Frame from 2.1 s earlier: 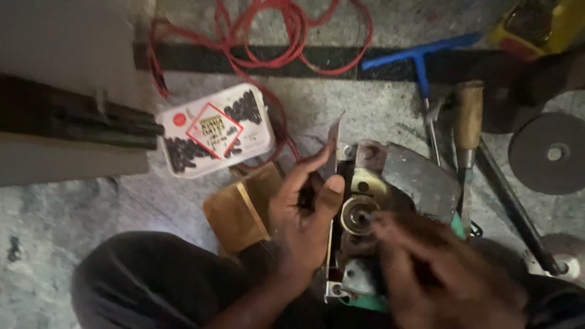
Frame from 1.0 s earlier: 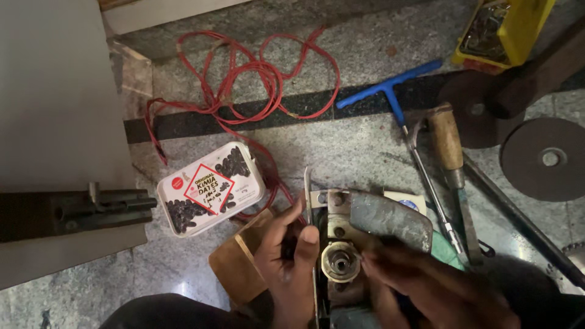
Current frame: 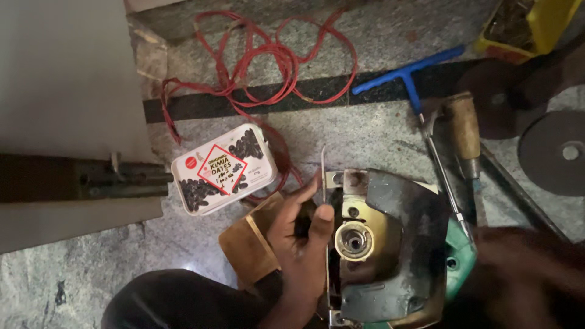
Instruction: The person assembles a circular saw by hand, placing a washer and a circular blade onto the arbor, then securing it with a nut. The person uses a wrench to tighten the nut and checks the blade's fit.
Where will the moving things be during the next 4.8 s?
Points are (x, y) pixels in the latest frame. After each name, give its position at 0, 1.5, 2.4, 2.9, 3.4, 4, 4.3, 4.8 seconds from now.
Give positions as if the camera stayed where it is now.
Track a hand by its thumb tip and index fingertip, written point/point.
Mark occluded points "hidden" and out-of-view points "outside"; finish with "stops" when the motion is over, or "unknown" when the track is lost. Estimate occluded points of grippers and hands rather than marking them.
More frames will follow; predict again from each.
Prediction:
circular saw with green handle: (388, 249) (398, 214) (405, 201) (400, 196) (411, 198) stops
metal flange washer with wide hole: hidden hidden hidden hidden (240, 289) (277, 289) (266, 307) outside
left hand: (328, 210)/(315, 184) (321, 212)/(300, 189) (313, 211)/(300, 184) (316, 203)/(302, 180) (130, 241)/(235, 205) (250, 278)/(298, 200) (182, 254)/(268, 221) (117, 292)/(257, 251)
right hand: (412, 264)/(416, 257) (361, 296)/(355, 290) (330, 250)/(327, 238) (312, 277)/(311, 270) (477, 232)/(486, 223) outside outside outside

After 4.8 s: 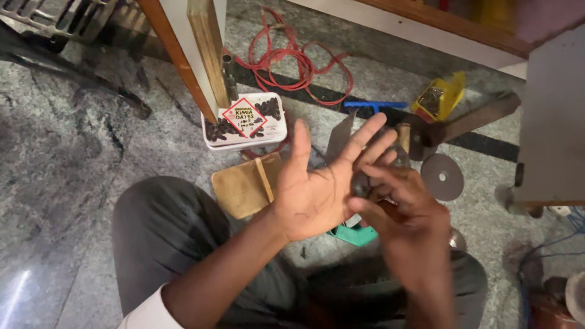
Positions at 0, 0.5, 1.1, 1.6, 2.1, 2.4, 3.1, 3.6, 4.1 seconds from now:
metal flange washer with wide hole: (362, 184) (404, 208) (407, 196) (399, 206) (398, 211) (401, 209) (410, 198) (404, 197) (397, 206)
left hand: (286, 122)/(380, 119) (346, 153)/(376, 133) (338, 138)/(341, 130) (368, 193)/(377, 180) (362, 196)/(370, 184) (365, 192)/(372, 182) (386, 215)/(391, 197) (391, 211)/(383, 191) (386, 199)/(380, 178)
right hand: (357, 204)/(366, 169) (417, 232)/(412, 184) (411, 212)/(416, 179) (416, 227)/(412, 203) (415, 230)/(410, 205) (417, 230)/(411, 209) (410, 229)/(433, 200) (420, 227)/(426, 194) (429, 222)/(429, 207)

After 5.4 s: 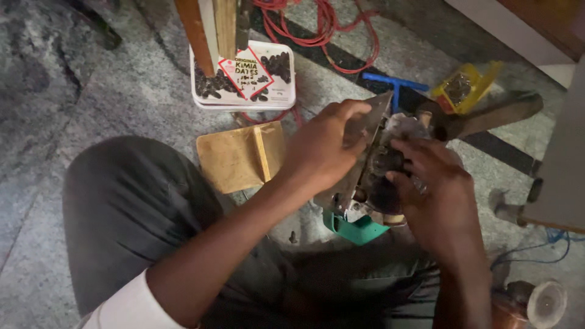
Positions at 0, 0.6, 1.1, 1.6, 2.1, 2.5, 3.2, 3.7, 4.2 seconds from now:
metal flange washer with wide hole: (390, 161) (379, 161) (378, 160) (377, 160) (407, 153) (378, 160) stops
left hand: (363, 141)/(364, 110) (368, 142)/(364, 117) (361, 175)/(350, 150) (361, 172)/(356, 128) (356, 175)/(350, 135) (358, 174)/(350, 134) (358, 174)/(356, 143) (359, 175)/(352, 159) (359, 176)/(348, 158)
right hand: (391, 174)/(394, 142) (378, 177)/(379, 145) (377, 174)/(381, 149) (371, 168)/(385, 157) (419, 164)/(410, 140) (388, 160)/(377, 143) (383, 181)/(375, 152) (377, 179)/(372, 148) (378, 178)/(375, 156)

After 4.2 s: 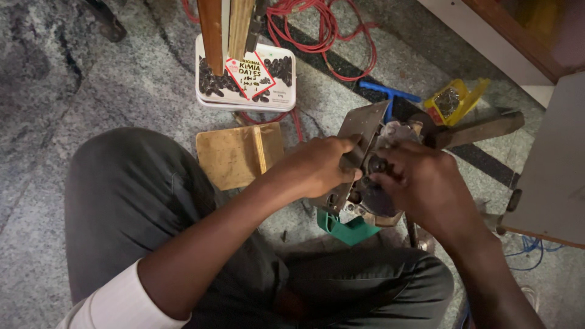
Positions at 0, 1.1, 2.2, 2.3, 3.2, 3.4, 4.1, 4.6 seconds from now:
circular saw with green handle: (366, 176) (392, 188) (404, 200) stops
metal flange washer with wide hole: (378, 164) (386, 175) (395, 187) (396, 187) (374, 141) (391, 153) (412, 178) (395, 187)
left hand: (358, 178)/(348, 161) (360, 170)/(374, 134) (379, 206)/(396, 178) (381, 207)/(395, 180) (362, 144)/(365, 143) (374, 146)/(381, 152) (396, 196)/(412, 150) (388, 210)/(397, 178)
right hand: (378, 181)/(375, 160) (523, 214)/(520, 203) (430, 191)/(427, 185) (430, 191)/(427, 186) (424, 191)/(419, 184) stops

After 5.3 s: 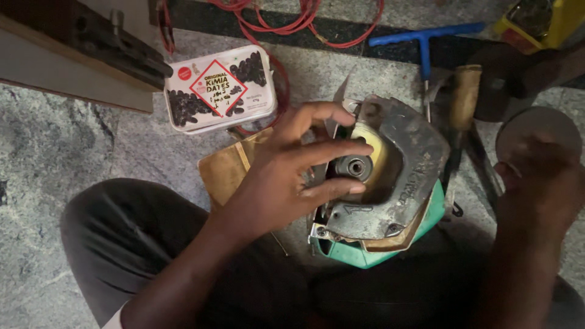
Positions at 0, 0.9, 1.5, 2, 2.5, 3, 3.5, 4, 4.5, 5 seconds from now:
circular saw with green handle: (379, 181) (380, 185) (383, 180) (378, 181) (385, 193) (363, 199) (313, 197) (308, 188) (310, 178) (318, 171)
metal flange washer with wide hole: (355, 167) (345, 161) (342, 152) (335, 152) (349, 153) (346, 157) (332, 155) (352, 146) (352, 146) hidden
dark round flange washer: hidden hidden hidden hidden hidden hidden (468, 243) (463, 201) (357, 152) (321, 153)
left hand: (362, 197)/(369, 153) (352, 194)/(359, 148) (342, 181)/(355, 139) (343, 187)/(355, 140) (352, 192)/(359, 147) (343, 191)/(351, 158) (309, 189)/(325, 153) (286, 151)/(302, 85) (281, 119)/(293, 105) (289, 121)/(301, 111)
right hand: (543, 148)/(536, 134) outside outside outside (408, 181)/(418, 179) (424, 188)/(434, 189) (491, 254)/(498, 259) (460, 236)/(505, 161) (379, 168)/(371, 155) (332, 173)/(327, 139)

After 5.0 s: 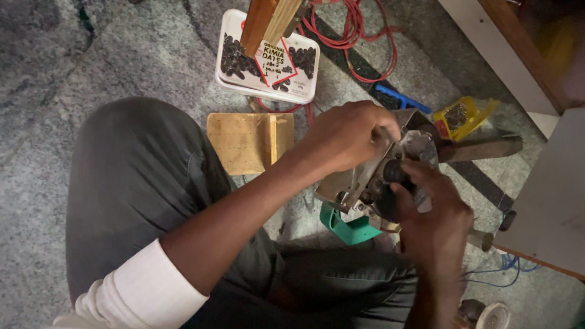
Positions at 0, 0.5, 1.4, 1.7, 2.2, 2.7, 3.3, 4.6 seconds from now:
circular saw with green handle: (378, 181) (377, 179) (375, 180) (378, 178) (383, 177) (384, 187) (390, 195) (377, 186)
small arbor bolt: hidden hidden hidden hidden hidden hidden (447, 227) (393, 173)
left hand: (384, 140)/(394, 138) (375, 157)/(393, 151) (369, 156)/(395, 149) (366, 161)/(397, 148) (380, 184)/(398, 160) (380, 187)/(398, 164) (390, 170)/(416, 123) (396, 139)/(394, 112)
right hand: (398, 187)/(410, 165) (389, 175)/(398, 155) (387, 182)/(401, 164) (390, 179)/(408, 161) (410, 233)/(413, 234) (354, 221)/(364, 216) (444, 234)/(447, 229) (391, 190)/(397, 171)

